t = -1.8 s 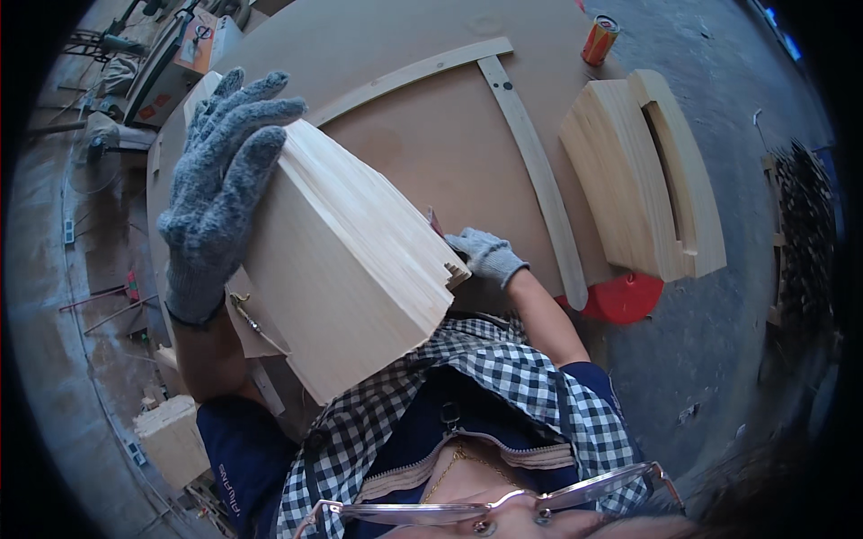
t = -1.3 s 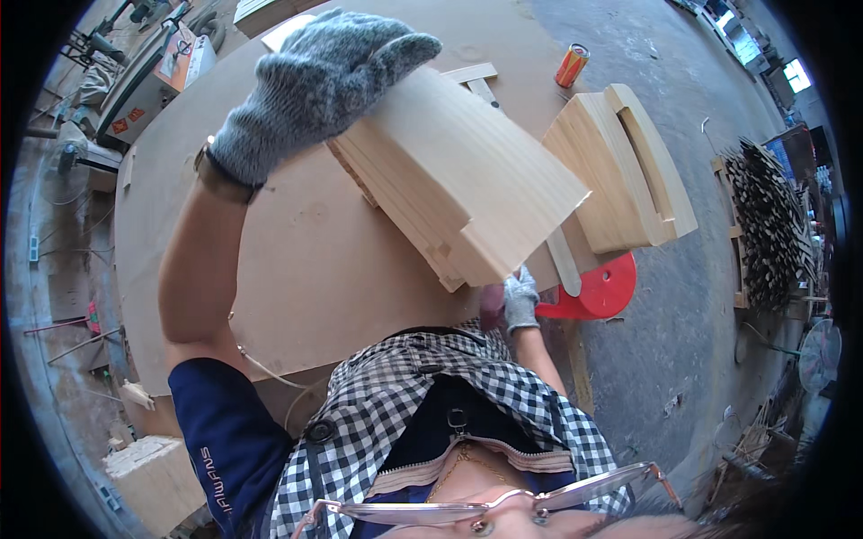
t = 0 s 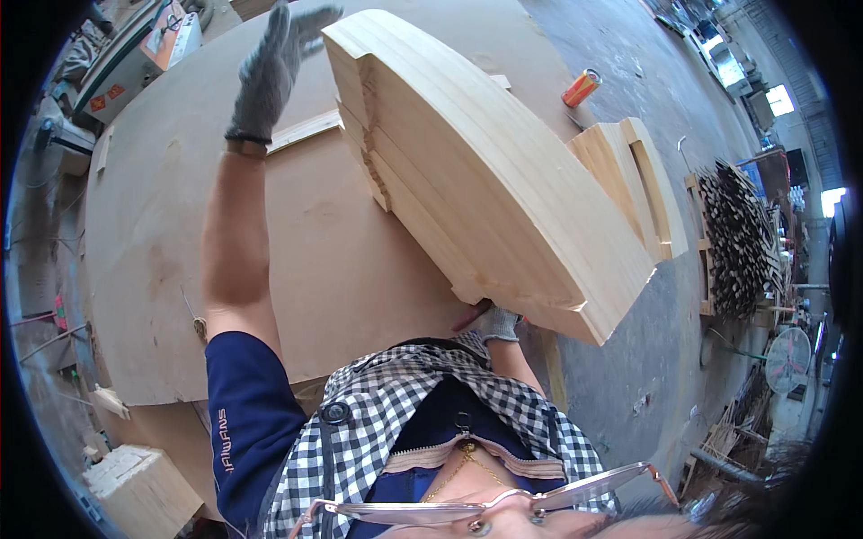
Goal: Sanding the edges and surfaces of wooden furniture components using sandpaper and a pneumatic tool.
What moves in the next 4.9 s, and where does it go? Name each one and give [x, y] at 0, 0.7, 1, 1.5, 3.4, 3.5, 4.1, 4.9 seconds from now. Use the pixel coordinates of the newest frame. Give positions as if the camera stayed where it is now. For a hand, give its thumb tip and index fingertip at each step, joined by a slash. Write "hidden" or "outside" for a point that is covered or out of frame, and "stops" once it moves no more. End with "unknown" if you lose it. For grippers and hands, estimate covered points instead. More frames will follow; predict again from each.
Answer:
stack of curved wooden pieces: [479, 182] [511, 201] [520, 197] [528, 207] [529, 206] [530, 204] [524, 186] [479, 172]
dark red sandpaper: [471, 317] [474, 329] [473, 324] [471, 342] [461, 344] [462, 342] [477, 322] [497, 293]
left hand: [287, 15]/[328, 8] [374, 150]/[379, 136] [378, 146]/[385, 132] [371, 160]/[384, 148] [380, 188]/[391, 182] [378, 188]/[389, 178] [371, 180]/[381, 171] [349, 201]/[353, 190]
right hand: [507, 285]/[491, 280] [510, 290]/[493, 284] [511, 289]/[494, 283] [520, 302]/[503, 293] [518, 313]/[497, 301] [520, 306]/[498, 293] [538, 281]/[514, 266] [544, 247]/[527, 234]

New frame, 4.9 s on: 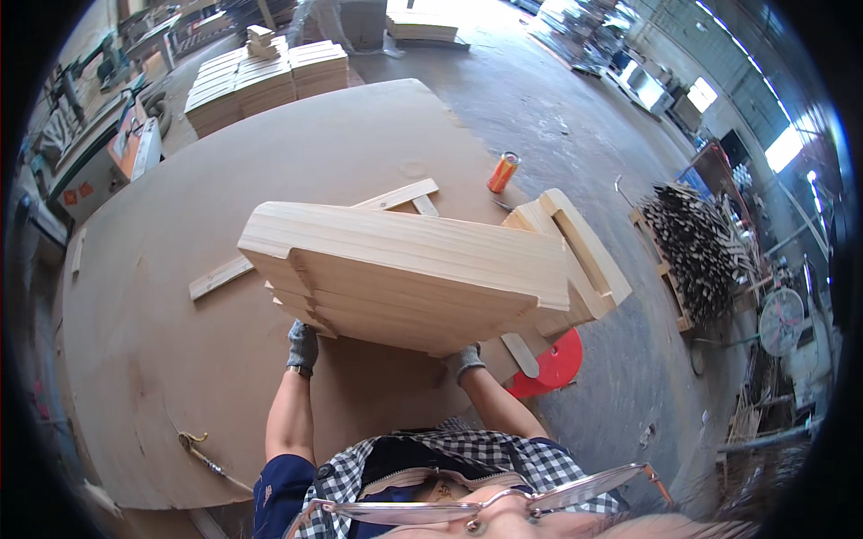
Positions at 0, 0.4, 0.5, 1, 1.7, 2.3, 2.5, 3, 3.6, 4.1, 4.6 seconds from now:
stack of curved wooden pieces: [405, 280] [399, 276] [406, 277] [390, 277] [384, 307] [390, 305] [418, 322] [483, 324] [481, 339] [507, 329] [500, 336]
dark red sandpaper: [442, 373] [451, 371] [463, 363] [494, 328] [566, 232] [554, 228] [559, 243] [557, 293] [533, 310] [572, 245] [587, 254]
left hand: [308, 319]/[310, 310] [298, 309]/[290, 291] [287, 287]/[265, 260] [289, 278]/[281, 261] [250, 272]/[226, 239] [211, 250]/[212, 208] [389, 261]/[385, 196] [491, 250]/[456, 238] [469, 259]/[446, 250] [500, 247]/[477, 242] [489, 253]/[476, 241]
right hand: [472, 327]/[458, 320] [480, 329]/[469, 323] [493, 324]/[483, 316] [495, 311]/[483, 298] [544, 303]/[534, 273] [537, 298]/[527, 276] [543, 304]/[535, 276] [591, 314]/[595, 295] [576, 318]/[576, 291] [600, 288]/[610, 250] [622, 296]/[622, 264]

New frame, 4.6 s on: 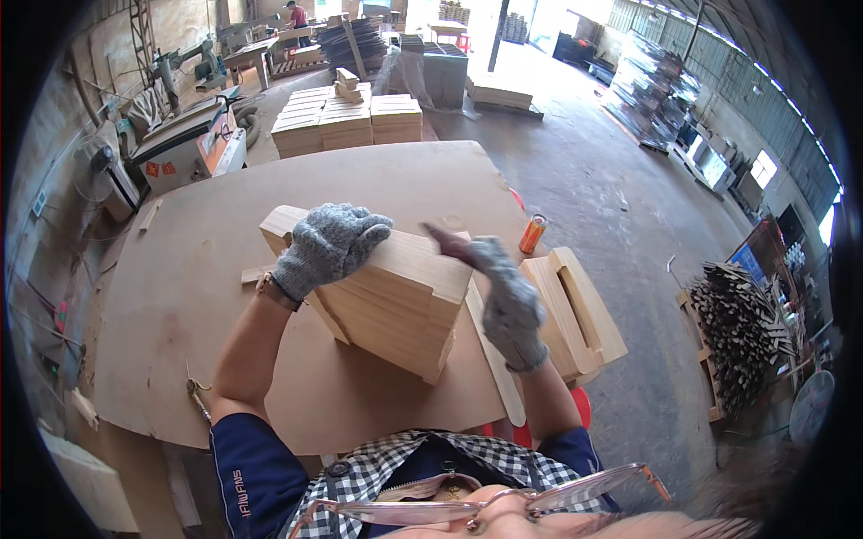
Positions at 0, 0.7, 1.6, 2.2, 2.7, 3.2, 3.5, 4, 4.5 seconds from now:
stack of curved wooden pieces: [384, 299] [379, 310] [398, 303] [380, 321] [376, 314] [376, 318] [380, 311] [377, 311] [386, 308]
dark red sandpaper: [449, 243] [409, 305] [446, 321] [238, 242] [213, 230] [231, 218] [248, 224] [263, 197] [517, 234]
left hand: [375, 232]/[377, 229] [372, 245]/[373, 245] [366, 251]/[368, 235] [340, 296]/[346, 241] [337, 301]/[335, 224] [330, 297]/[338, 234] [330, 291]/[329, 228] [332, 291]/[332, 228] [381, 246]/[393, 191]
right hand: [501, 293]/[481, 254] [466, 313]/[433, 299] [473, 360]/[443, 320] [247, 229]/[249, 225] [245, 216]/[225, 208] [262, 207]/[241, 208] [271, 221]/[260, 219] [292, 180]/[281, 181] [528, 236]/[524, 217]

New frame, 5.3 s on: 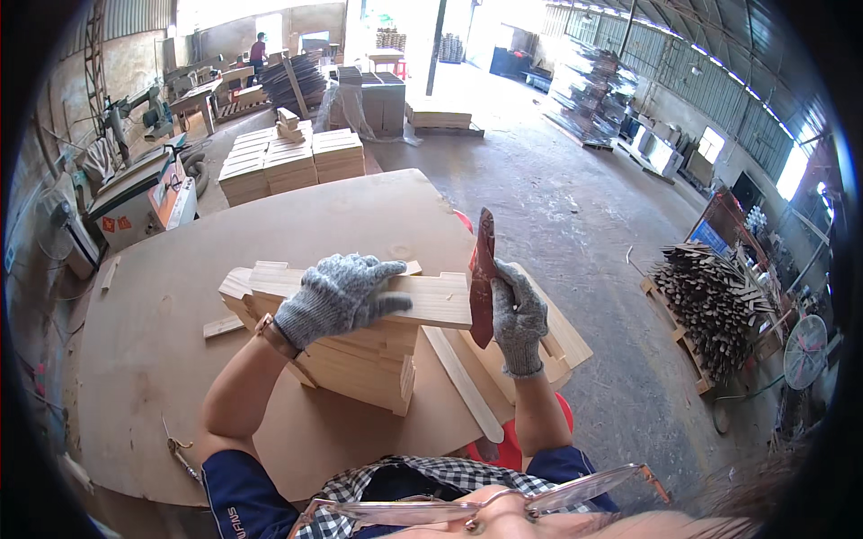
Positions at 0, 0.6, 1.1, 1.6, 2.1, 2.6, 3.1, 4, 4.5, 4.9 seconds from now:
dark red sandpaper: [481, 276] [443, 360] [448, 313] [480, 300] [508, 333] [472, 348] [498, 333] [436, 323] [411, 314] [394, 327]
single notched wooden piece: [371, 291] [371, 282] [369, 278] [368, 289] [370, 181] [346, 249] [354, 306] [344, 301] [345, 297] [336, 295]
left hand: [401, 304]/[396, 269] [406, 317]/[393, 264] [408, 314]/[392, 265] [414, 325]/[394, 270] [399, 197]/[411, 141] [319, 241]/[301, 212] [388, 315]/[389, 280] [369, 333]/[376, 287] [373, 331]/[380, 286] [367, 327]/[373, 284]
right hand: [495, 280]/[495, 265] [498, 347]/[483, 333] [495, 313]/[469, 294] [524, 325]/[502, 303] [519, 318]/[525, 292] [410, 310]/[401, 278] [451, 311]/[458, 308] [464, 355]/[441, 342] [444, 342]/[418, 328] [438, 353]/[399, 335]

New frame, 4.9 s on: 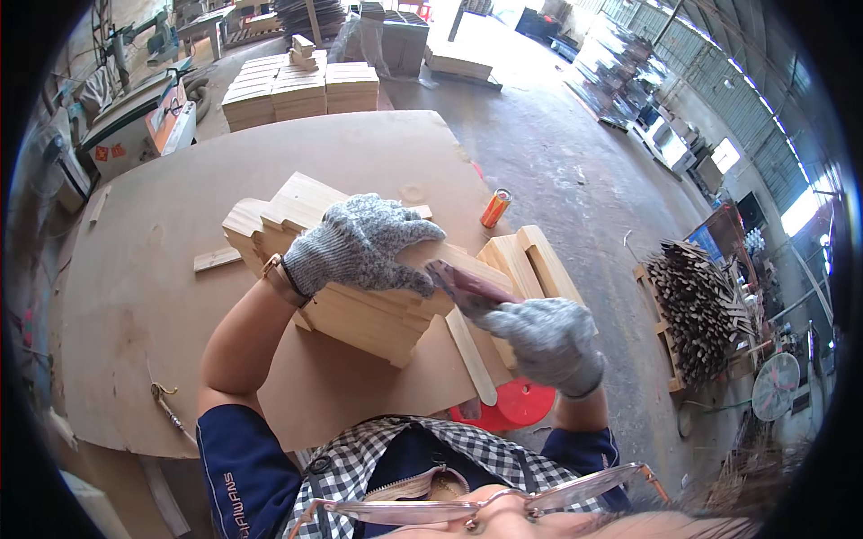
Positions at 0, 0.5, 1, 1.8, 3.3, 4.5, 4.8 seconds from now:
dark red sandpaper: [468, 288] [454, 273] [525, 291] [459, 321] [562, 297] [409, 336] [388, 395]
single notched wooden piece: [391, 240] [391, 242] [396, 246] [363, 228] [398, 255] [386, 244] [380, 251]
left hand: [426, 282]/[436, 233] [411, 279]/[433, 238] [425, 285]/[434, 235] [400, 277]/[406, 224] [465, 315]/[484, 273] [419, 288]/[434, 238] [414, 292]/[423, 240]
right hand: [510, 321]/[476, 299] [471, 327]/[459, 304] [530, 281]/[539, 254] [443, 262]/[456, 265] [608, 290]/[610, 274] [459, 334]/[449, 305] [460, 389]/[448, 366]

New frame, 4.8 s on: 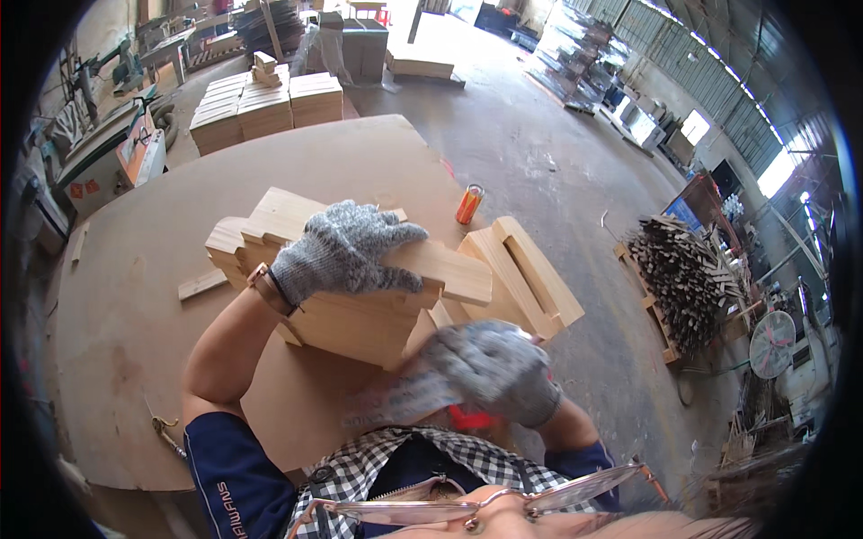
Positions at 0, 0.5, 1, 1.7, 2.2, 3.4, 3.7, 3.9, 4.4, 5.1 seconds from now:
dark red sandpaper: [402, 388] [426, 358] [505, 234] [438, 329] [452, 266] [507, 254] [511, 243] [453, 264] [378, 315] [396, 340]
single notched wooden piece: [378, 248] [381, 248] [375, 241] [382, 236] [380, 235] [248, 382] [253, 410] stops
left hand: [415, 285]/[417, 234] [419, 289]/[425, 234] [412, 287]/[415, 229] [413, 279]/[421, 220] [405, 274]/[417, 221] [252, 365]/[221, 359] [248, 265]/[206, 224] [388, 284]/[383, 207] [386, 289]/[388, 218] [368, 290]/[372, 228]
right hand: [471, 373]/[456, 352] [481, 355]/[466, 329] [513, 269]/[503, 236] [489, 329]/[477, 298] [501, 275]/[472, 245] [484, 285]/[491, 258] [492, 277]/[495, 249] [470, 299]/[463, 256] [445, 330]/[437, 293] [443, 344]/[426, 311]

